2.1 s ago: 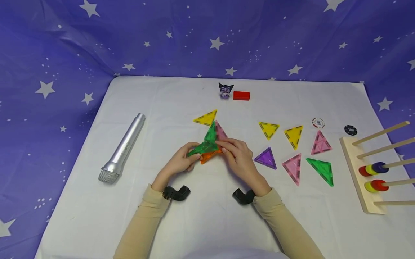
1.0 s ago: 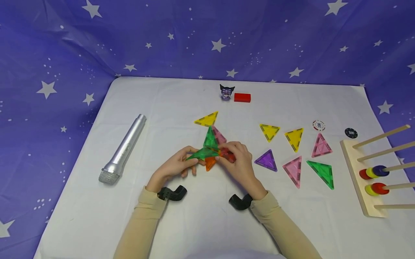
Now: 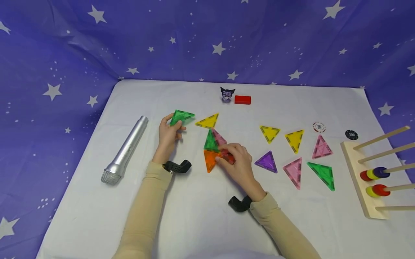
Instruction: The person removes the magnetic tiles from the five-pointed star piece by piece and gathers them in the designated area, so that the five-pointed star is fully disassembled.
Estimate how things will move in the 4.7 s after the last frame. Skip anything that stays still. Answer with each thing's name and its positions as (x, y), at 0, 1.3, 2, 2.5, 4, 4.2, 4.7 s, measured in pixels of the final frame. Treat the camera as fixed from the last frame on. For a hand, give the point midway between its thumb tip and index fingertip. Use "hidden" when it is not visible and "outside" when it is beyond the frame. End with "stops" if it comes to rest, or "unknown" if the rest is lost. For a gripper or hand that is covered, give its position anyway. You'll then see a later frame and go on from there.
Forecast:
green triangular magnetic tile: (181, 117) (191, 119) stops
orange triangular magnetic tile: (210, 160) (211, 159) (207, 155) (208, 153) (166, 119) (165, 120) (165, 123)
left hand: (177, 117) (212, 161) (205, 156) (204, 157) (165, 121) (169, 122) (192, 133)

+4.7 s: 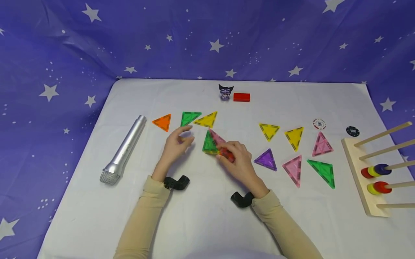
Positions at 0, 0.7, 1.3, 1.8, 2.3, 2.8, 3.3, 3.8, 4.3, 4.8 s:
green triangular magnetic tile: (209, 143) (207, 145) (208, 147) (207, 149) (207, 149) (197, 146) (187, 142) (186, 142) (182, 140) (182, 140)
pink triangular magnetic tile: (218, 139) (215, 140) (213, 141) (212, 142) (212, 143) (214, 146) (211, 147) (210, 148) (215, 150) (217, 149)
left hand: (190, 132) (208, 142) (209, 145) (210, 150) (209, 151) (199, 148) (187, 141) (188, 140) (209, 146) (211, 146)

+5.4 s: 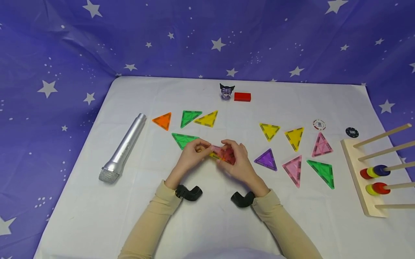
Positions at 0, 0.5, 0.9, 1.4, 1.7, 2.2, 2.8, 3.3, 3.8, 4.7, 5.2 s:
pink triangular magnetic tile: (219, 150) (216, 151) (219, 152) (217, 151) (217, 151) (216, 151) (210, 151) (208, 151) (180, 141) (165, 142) (165, 142)
left hand: (211, 148) (209, 149) (210, 153) (209, 150) (209, 149) (208, 148) (205, 146) (203, 147) (174, 138) (158, 139) (201, 159)

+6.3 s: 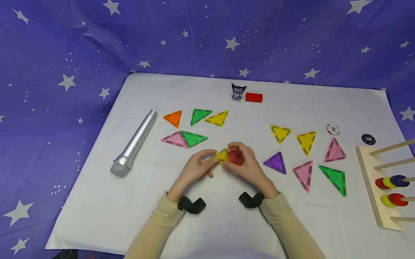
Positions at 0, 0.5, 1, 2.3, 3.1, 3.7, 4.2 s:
yellow triangular magnetic tile: (221, 155) (220, 154) (182, 156) (163, 162) stops
orange triangular magnetic tile: (234, 157) (234, 157) (234, 157) (237, 159) (233, 162) (208, 162) (196, 165)
left hand: (216, 158) (213, 154) (176, 156) (229, 162) (224, 163) (198, 164) (182, 167)
right hand: (225, 155) (225, 156) (225, 156) (229, 159) (236, 154) (234, 156) (234, 157)

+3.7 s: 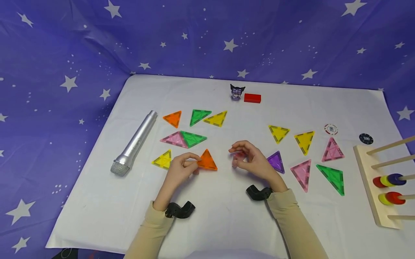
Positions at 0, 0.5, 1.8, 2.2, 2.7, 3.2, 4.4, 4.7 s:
orange triangular magnetic tile: (207, 161) (194, 165) (189, 162) stops
pink triangular magnetic tile: (239, 156) (238, 157) (236, 161) (233, 164) (230, 167) (229, 170) (221, 175) (223, 178)
pink triangular magnetic tile: (239, 156) (239, 157) (238, 161) (235, 165) (234, 168) (235, 171) (236, 171) (241, 163)
left hand: (197, 163) (181, 166) (233, 161) (225, 163) (221, 167) (221, 169) (216, 163) (221, 167)
right hand: (232, 155) (232, 157) (236, 163) (234, 168) (233, 174) (234, 176) (235, 175) (240, 166)

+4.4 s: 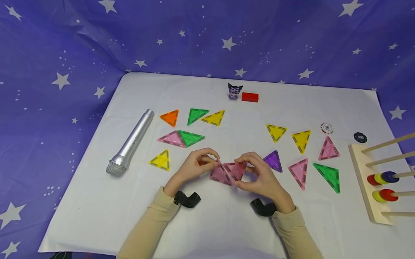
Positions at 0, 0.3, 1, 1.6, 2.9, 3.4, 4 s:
pink triangular magnetic tile: (235, 170) (240, 162) (248, 128) (242, 124) (245, 126) stops
left hand: (215, 163) (221, 166) (225, 171) (214, 160) (186, 146) (179, 146) (179, 147)
right hand: (235, 175) (240, 166) (249, 130) (235, 124) (196, 143) (197, 141) (191, 140)

